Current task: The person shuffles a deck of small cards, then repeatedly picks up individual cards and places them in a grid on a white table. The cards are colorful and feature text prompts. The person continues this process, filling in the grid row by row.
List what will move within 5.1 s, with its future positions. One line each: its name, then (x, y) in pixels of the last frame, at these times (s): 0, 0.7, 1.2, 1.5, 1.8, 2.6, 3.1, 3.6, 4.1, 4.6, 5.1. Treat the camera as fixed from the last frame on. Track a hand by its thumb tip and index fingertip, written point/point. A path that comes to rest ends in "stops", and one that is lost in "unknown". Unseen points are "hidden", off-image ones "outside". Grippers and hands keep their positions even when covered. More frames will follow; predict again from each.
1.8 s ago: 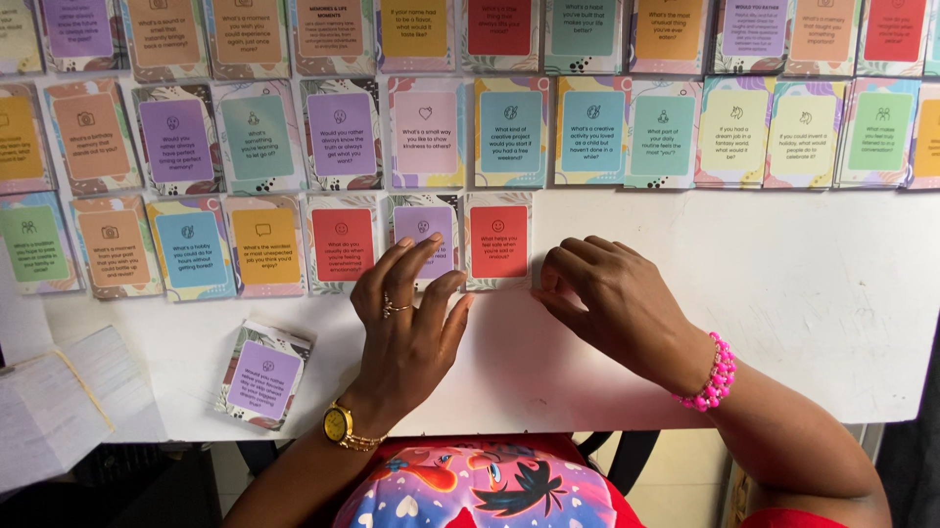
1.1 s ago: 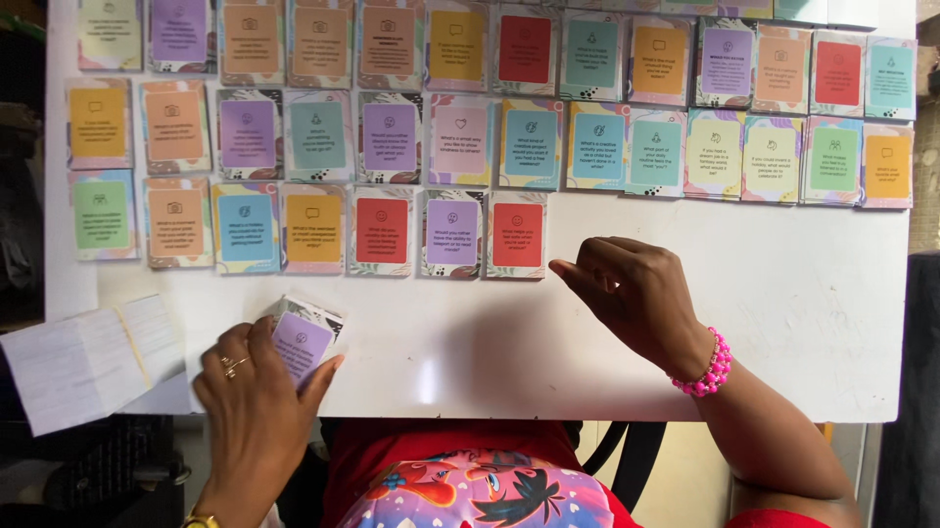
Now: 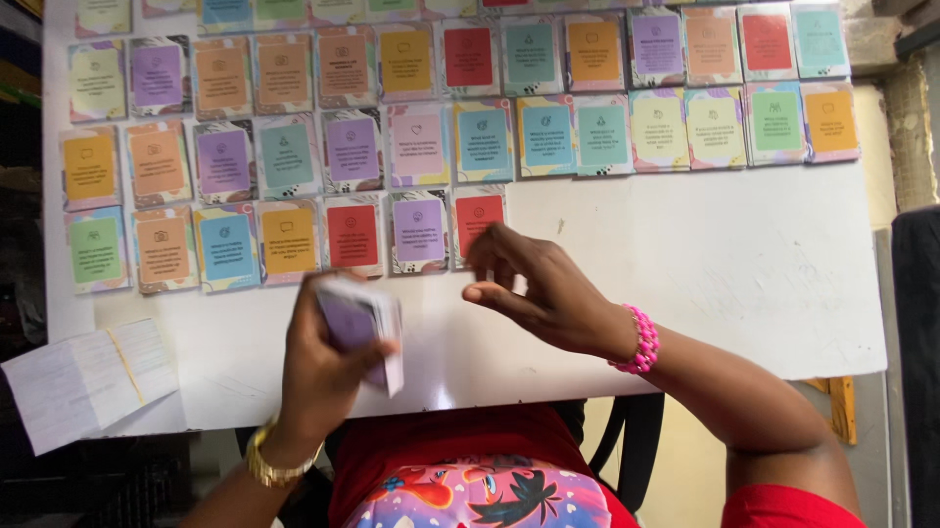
deck of prompt cards: (360, 329) (453, 178) (459, 173) (460, 172) (458, 169) (436, 170) (440, 176) (439, 173) (438, 165) (439, 166) (450, 180)
stack of purple prompt cards: hidden hidden hidden hidden hidden (498, 185) (507, 164) (503, 182) (519, 159) (514, 175) (521, 180)
left hand: (403, 335)/(356, 279) (425, 187)/(453, 156) (437, 184)/(450, 180) (444, 183)/(449, 171) (441, 185)/(450, 168) (447, 192)/(443, 175) (443, 193)/(435, 175) (450, 193)/(442, 173) (444, 184)/(432, 166) (445, 183)/(426, 173) (457, 195)/(434, 178)
right hand: (462, 291)/(475, 274) (489, 201)/(490, 182) (479, 209)/(500, 190) (488, 201)/(505, 200) (489, 197)/(506, 194) (503, 191)/(507, 197) (505, 170)/(515, 168) (504, 190)/(517, 195) (528, 164)/(542, 147) (503, 177)/(492, 169) (484, 206)/(508, 188)

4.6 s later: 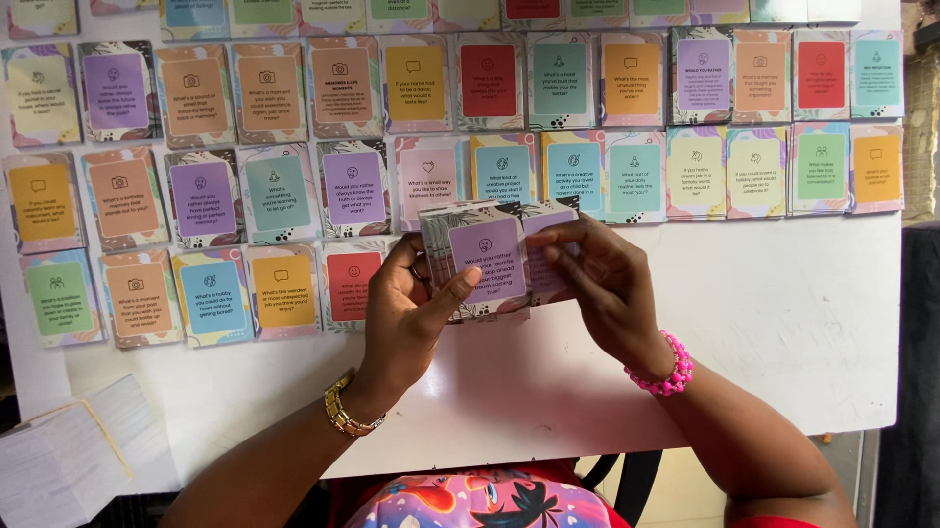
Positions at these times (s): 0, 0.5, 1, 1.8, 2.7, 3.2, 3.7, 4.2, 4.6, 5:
deck of prompt cards: (476, 260) (482, 265) (461, 260) (470, 250) (469, 245) (464, 243) (468, 247) (474, 264) (478, 262) (466, 246)
stack of purple prompt cards: (552, 252) (557, 253) (535, 255) (572, 221) (576, 234) (582, 236) (574, 239) (558, 261) (550, 258) (566, 228)
left hand: (478, 269)/(455, 251) (490, 279)/(461, 253) (470, 277)/(456, 253) (467, 267)/(448, 238) (465, 259)/(446, 235) (461, 258)/(440, 231) (465, 261)/(445, 235) (488, 282)/(458, 249) (480, 280)/(469, 251) (461, 263)/(445, 239)
right hand: (540, 253)/(527, 242) (515, 281)/(542, 259) (531, 260)/(546, 264) (566, 232)/(576, 232) (592, 221)/(603, 187) (610, 218)/(617, 191) (596, 222)/(615, 175) (549, 250)/(546, 254) (544, 249)/(556, 249) (577, 230)/(588, 189)

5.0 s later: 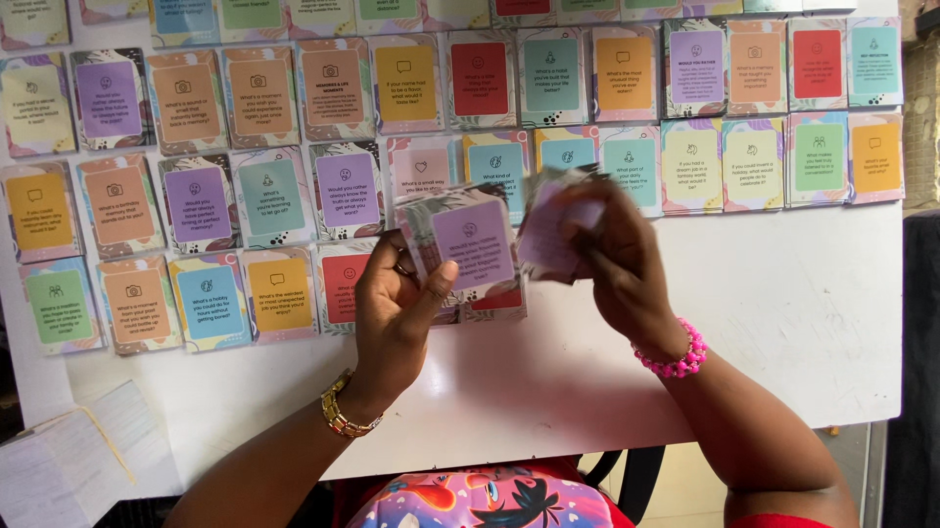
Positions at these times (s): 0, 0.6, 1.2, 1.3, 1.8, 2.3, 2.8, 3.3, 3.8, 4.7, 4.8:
deck of prompt cards: (460, 246) (465, 264) (465, 246) (475, 257) (469, 261) (436, 233) (453, 246) (477, 262) (464, 252) (443, 237) (452, 238)
stack of purple prompt cards: (561, 226) (535, 257) (558, 242) (563, 247) (556, 257) (579, 205) (553, 236) (557, 247) (557, 241) (588, 204) (562, 230)
left hand: (455, 263)/(438, 239) (476, 286)/(459, 255) (466, 267)/(442, 247) (475, 273)/(449, 252) (474, 282)/(456, 258) (426, 251)/(408, 241) (447, 261)/(433, 244) (472, 271)/(459, 248) (460, 261)/(444, 243) (432, 256)/(415, 233) (443, 257)/(425, 233)
right hand: (572, 227)/(582, 186) (522, 265)/(541, 248) (554, 240)/(542, 218) (537, 247)/(534, 235) (524, 264)/(541, 249) (588, 216)/(626, 145) (567, 238)/(592, 161) (558, 245)/(576, 171) (568, 237)/(542, 225) (588, 211)/(640, 135) (569, 231)/(587, 170)

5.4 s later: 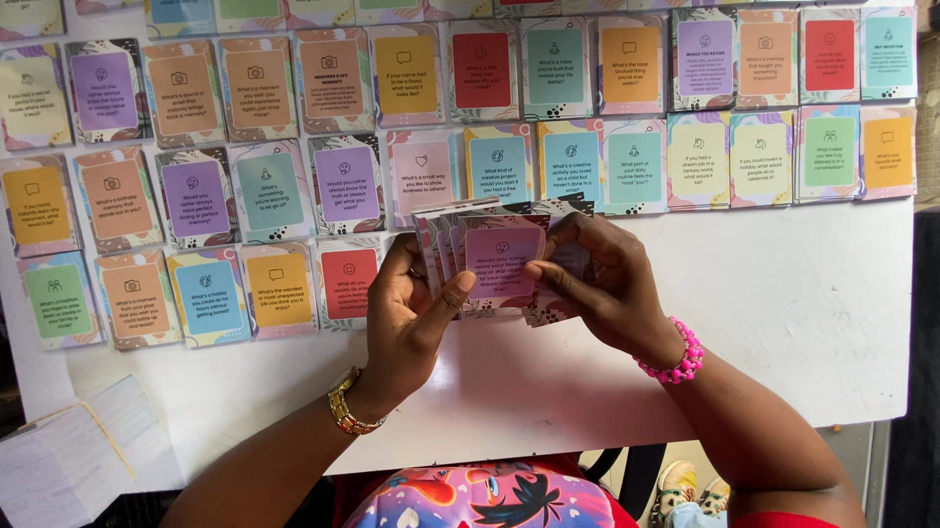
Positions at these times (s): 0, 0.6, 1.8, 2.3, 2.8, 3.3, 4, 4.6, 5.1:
deck of prompt cards: (467, 261) (457, 262) (477, 269) (447, 241) (462, 252) (470, 265) (442, 236) (468, 264) (456, 259)
stack of purple prompt cards: (552, 260) (535, 263) (554, 266) (554, 229) (552, 261) (552, 265) (557, 237) (552, 262) (599, 191)
left hand: (469, 276)/(453, 250) (474, 282)/(452, 252) (492, 286)/(463, 253) (449, 259)/(436, 233) (459, 263)/(445, 239) (482, 282)/(454, 253) (425, 253)/(415, 238) (480, 278)/(456, 260) (454, 263)/(437, 248)
right hand: (525, 263)/(541, 257) (535, 264)/(552, 263) (518, 284)/(532, 258) (561, 228)/(561, 201) (554, 253)/(530, 219) (524, 271)/(538, 244) (564, 228)/(565, 183) (521, 278)/(543, 256) (611, 197)/(625, 160)

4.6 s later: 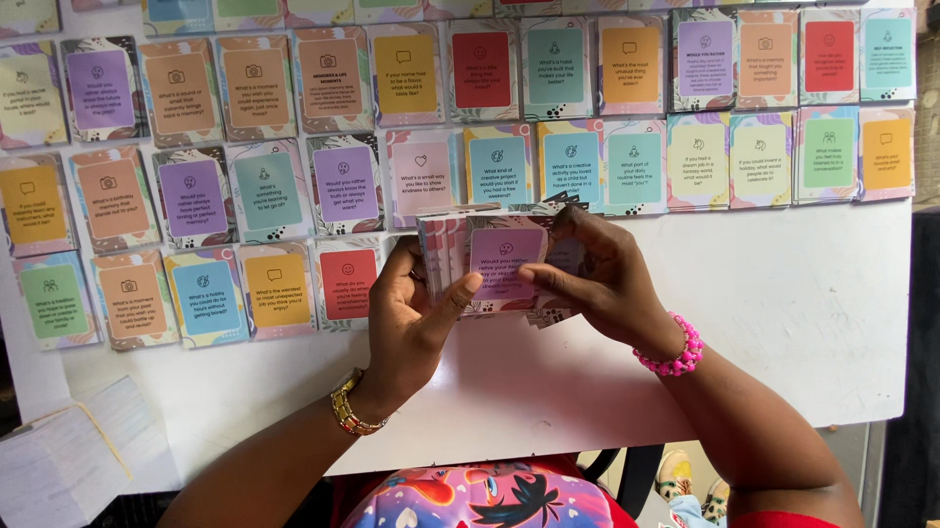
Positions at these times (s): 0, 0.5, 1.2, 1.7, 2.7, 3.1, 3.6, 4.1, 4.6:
deck of prompt cards: (467, 263) (455, 255) (331, 393) (273, 419) (265, 420) stops
stack of purple prompt cards: (551, 261) (599, 190) (539, 258) (546, 264) (512, 417) (501, 424) (499, 429) (498, 430) (492, 426)
left hand: (479, 277)/(455, 258) (453, 262)/(436, 247) (311, 419)/(300, 381) (253, 443)/(222, 404) (505, 433)/(502, 367) (503, 437)/(506, 377) (496, 422)/(513, 372) (492, 437)/(487, 389) (482, 436)/(460, 389)
right hand: (520, 277)/(542, 255) (611, 196)/(624, 159) (547, 270)/(575, 182) (560, 278)/(589, 223) (517, 419)/(526, 411) (495, 434)/(513, 412) (490, 420)/(505, 417) (487, 452)/(493, 413) (465, 435)/(493, 413)

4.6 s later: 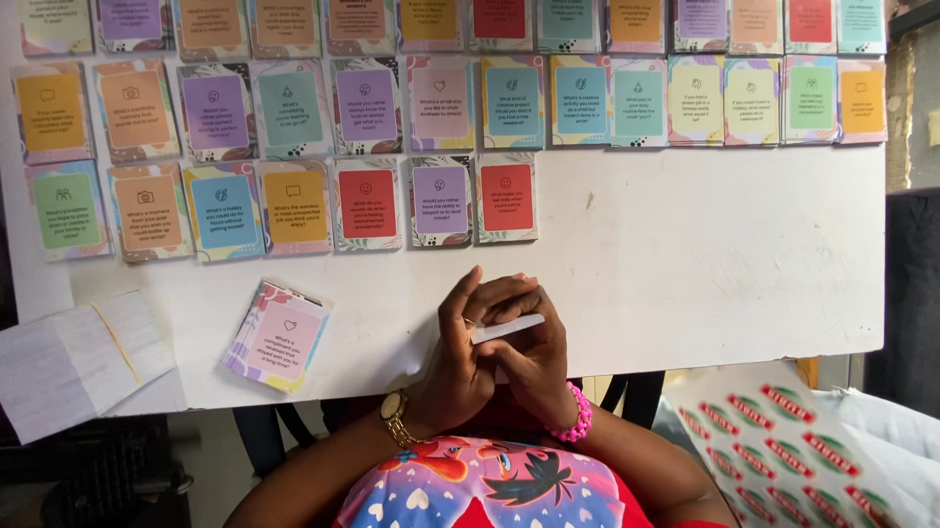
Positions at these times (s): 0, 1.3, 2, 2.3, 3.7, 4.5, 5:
stack of purple prompt cards: (507, 330) (528, 349) (521, 327) (519, 328) (510, 316) stops
left hand: (497, 339)/(481, 277) (498, 335)/(486, 324) (489, 320)/(495, 315) (487, 320)/(492, 317) (481, 325)/(493, 314) (475, 314)/(488, 304) (484, 304)/(494, 296)
right hand: (479, 344)/(504, 328) (522, 357)/(534, 326) (517, 328)/(522, 321) (505, 325)/(519, 321) (496, 395)/(536, 309) (513, 335)/(567, 274) (520, 352)/(536, 266)

